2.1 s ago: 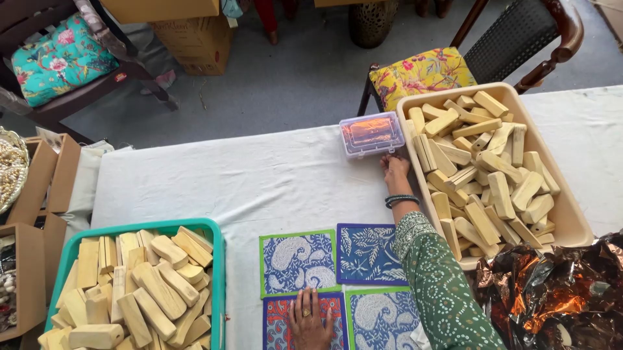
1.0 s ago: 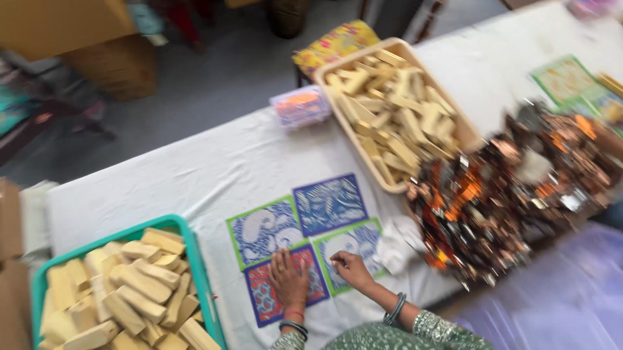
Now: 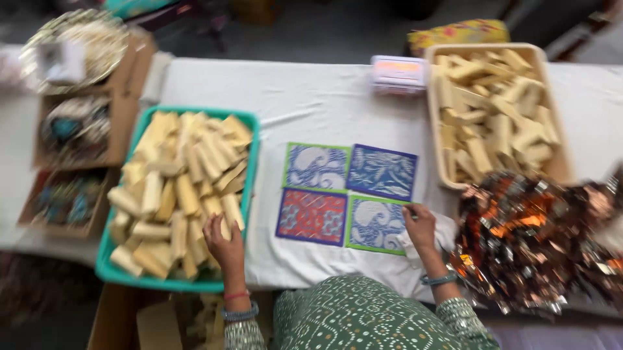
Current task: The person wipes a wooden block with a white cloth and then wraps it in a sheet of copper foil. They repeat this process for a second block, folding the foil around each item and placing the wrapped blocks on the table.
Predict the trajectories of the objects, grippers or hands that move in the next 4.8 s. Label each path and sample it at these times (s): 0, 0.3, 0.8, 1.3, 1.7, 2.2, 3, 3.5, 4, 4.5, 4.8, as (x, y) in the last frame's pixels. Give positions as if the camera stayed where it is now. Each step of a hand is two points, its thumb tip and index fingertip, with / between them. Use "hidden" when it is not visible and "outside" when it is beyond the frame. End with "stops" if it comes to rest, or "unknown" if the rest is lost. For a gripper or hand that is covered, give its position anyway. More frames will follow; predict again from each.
white cloth: (436, 236) (436, 236) (436, 236) (436, 236) (421, 232) (409, 229) (361, 193) (365, 184) (350, 210) (375, 220) (368, 195)
pale wooden block: hidden hidden (205, 183) (240, 210) (323, 225) (348, 202) (353, 211) (361, 209) (364, 203) (358, 201) (359, 203)
left hand: (234, 223)/(221, 214) (212, 218)/(200, 214) (219, 177)/(204, 177) (212, 212)/(216, 203) (310, 209)/(320, 206) (333, 200)/(343, 191) (346, 197)/(360, 190) (367, 209)/(371, 202) (360, 221)/(357, 215) (356, 199)/(355, 188) (357, 203)/(370, 198)
right hand: (402, 207)/(404, 206) (387, 229)/(391, 217) (388, 234)/(391, 220) (391, 234)/(394, 220) (417, 237)/(429, 215) (427, 232)/(427, 226) (362, 211)/(361, 200) (370, 191)/(374, 184) (358, 227)/(358, 220) (362, 233)/(366, 216) (362, 219)/(362, 198)

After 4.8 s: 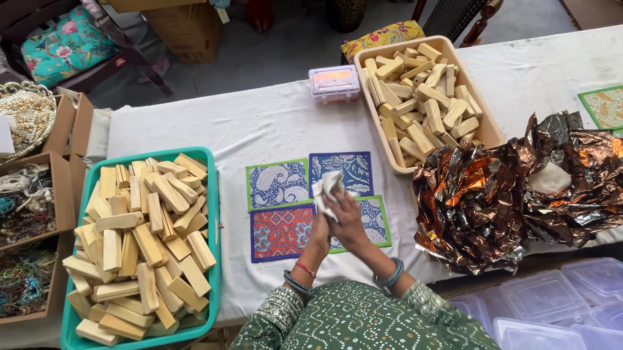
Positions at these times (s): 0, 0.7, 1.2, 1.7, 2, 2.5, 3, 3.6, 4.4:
white cloth: (328, 192) (344, 180) (318, 196) (328, 177) (329, 196) (343, 202) (317, 193) (326, 180) (317, 172)
pale wooden block: (325, 203) (329, 208) (324, 216) (323, 203) (314, 196) (322, 201) (323, 206) (324, 211) (327, 210)
left hand: (323, 203)/(335, 196) (329, 202)/(334, 206) (316, 197)/(322, 190) (313, 196)/(319, 192) (302, 197)/(313, 194) (306, 190)/(323, 183) (314, 198)/(326, 188) (311, 196)/(326, 187) (312, 193)/(328, 187)
right hand: (329, 216)/(324, 196) (350, 182)/(349, 180) (323, 209)/(321, 201) (325, 187)/(324, 175) (320, 210)/(320, 199) (331, 204)/(335, 206) (319, 211)/(314, 195) (327, 193)/(329, 189) (320, 188)/(318, 176)

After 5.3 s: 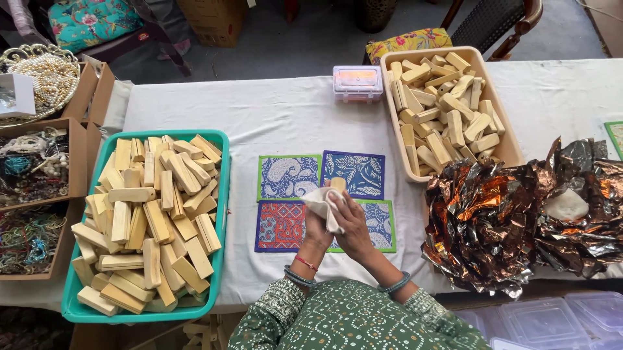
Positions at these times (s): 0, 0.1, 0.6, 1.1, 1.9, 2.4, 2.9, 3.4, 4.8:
white cloth: (324, 205) (332, 189) (344, 188) (337, 185) (328, 209) (355, 216) (364, 217) (369, 220) (340, 192)
pale wooden block: (337, 190) (333, 213) (334, 200) (339, 222) (330, 235) (290, 217) (289, 224) stops
pale wooden block: (184, 173) (184, 173) (184, 173) (184, 173) (184, 173) (184, 173) (184, 173) (187, 173) (335, 179)
left hand: (312, 194)/(329, 182) (316, 196)/(331, 187) (323, 196)/(323, 191) (333, 202)/(347, 211) (318, 204)/(326, 202) (289, 214)/(282, 214) (214, 185)/(195, 186) (191, 184)/(179, 186) (334, 200)/(337, 190)
right hand: (332, 224)/(330, 204) (335, 205)/(337, 184) (346, 202)/(349, 196) (334, 192)/(331, 190) (326, 225)/(332, 206) (351, 225)/(354, 226) (359, 222)/(359, 226) (369, 219)/(365, 218) (334, 207)/(345, 185)

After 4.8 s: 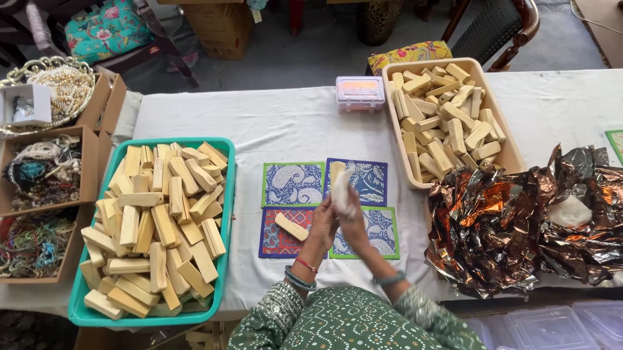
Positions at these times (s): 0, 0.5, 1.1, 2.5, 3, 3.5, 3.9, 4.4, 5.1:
white cloth: (342, 192) (359, 164) (335, 206) (368, 181) (349, 204) (346, 204) (357, 188) (351, 203) (371, 206)
pale wooden block: (337, 180) (356, 195) (352, 188) (358, 199) (333, 191) (336, 205) (336, 200) (337, 193) (338, 201)
left hand: (336, 201)/(339, 191) (347, 207)/(355, 200) (332, 196)/(344, 195) (360, 200)/(356, 208) (320, 187)/(335, 184) (331, 189)/(348, 190) (363, 209)/(354, 217) (331, 192)/(344, 187) (324, 190)/(342, 191)
right hand: (336, 207)/(347, 186) (360, 166)/(353, 167) (339, 215)/(339, 200) (375, 169)/(366, 175) (337, 214)/(341, 203) (339, 212)/(343, 201) (353, 184)/(354, 182) (339, 213)/(344, 194) (362, 207)/(358, 205)

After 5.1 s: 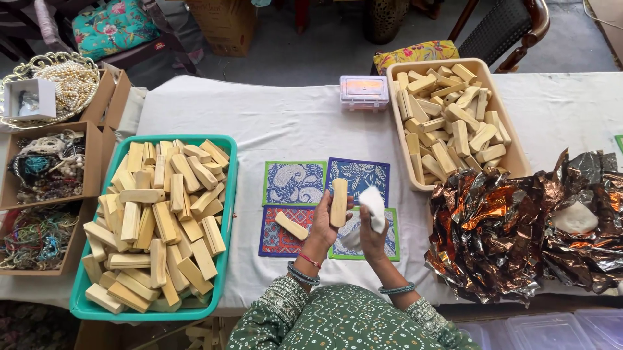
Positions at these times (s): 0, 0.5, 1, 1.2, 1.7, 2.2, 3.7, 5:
white cloth: (372, 207) (353, 184) (341, 173) (336, 183) (356, 187) (351, 205) (373, 206) (344, 176)
pale wooden block: (339, 202) (349, 216) (341, 203) (341, 200) (339, 194) (332, 189) (306, 218) (298, 213)
left hand: (326, 190)/(343, 192) (341, 197)/(357, 209) (332, 187)/(341, 183) (321, 187)/(336, 184) (330, 186)/(336, 182) (317, 182)/(328, 174) (311, 210)/(300, 199) (332, 257)/(337, 241)
right hand: (363, 208)/(359, 206) (346, 186)/(341, 182) (339, 184)/(344, 169) (335, 218)/(331, 206) (364, 171)/(363, 173) (338, 210)/(349, 194) (374, 217)/(370, 208) (334, 170)/(338, 161)

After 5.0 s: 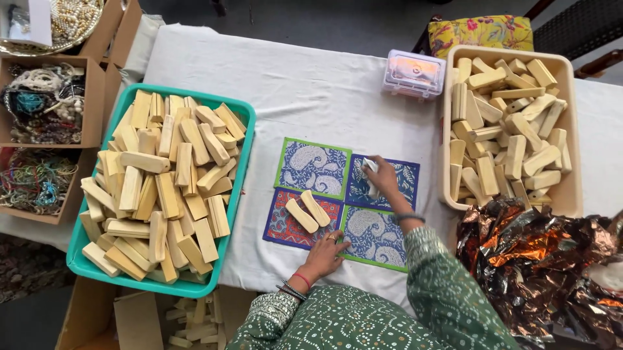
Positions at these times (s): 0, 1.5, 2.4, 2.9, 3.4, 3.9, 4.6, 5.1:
white cloth: (371, 175) (420, 256) stops
copper and silver foil sheet: hidden (515, 279) (513, 278) (358, 215) (362, 220) (364, 216) (353, 209) (346, 210)
left hand: (342, 259)/(350, 244) (345, 251)/(351, 237) (356, 239)/(359, 229) (344, 211)/(348, 209) (347, 209)/(352, 204) (351, 225)/(352, 209) (352, 235)/(357, 210) (348, 239)/(350, 209)
right hand: (362, 167)/(368, 156) (527, 278)/(538, 285) (521, 274)/(531, 277) (351, 277)/(354, 269) (376, 220)/(390, 205) (383, 205)/(390, 204) (372, 199)/(378, 194) (362, 229)/(367, 207)

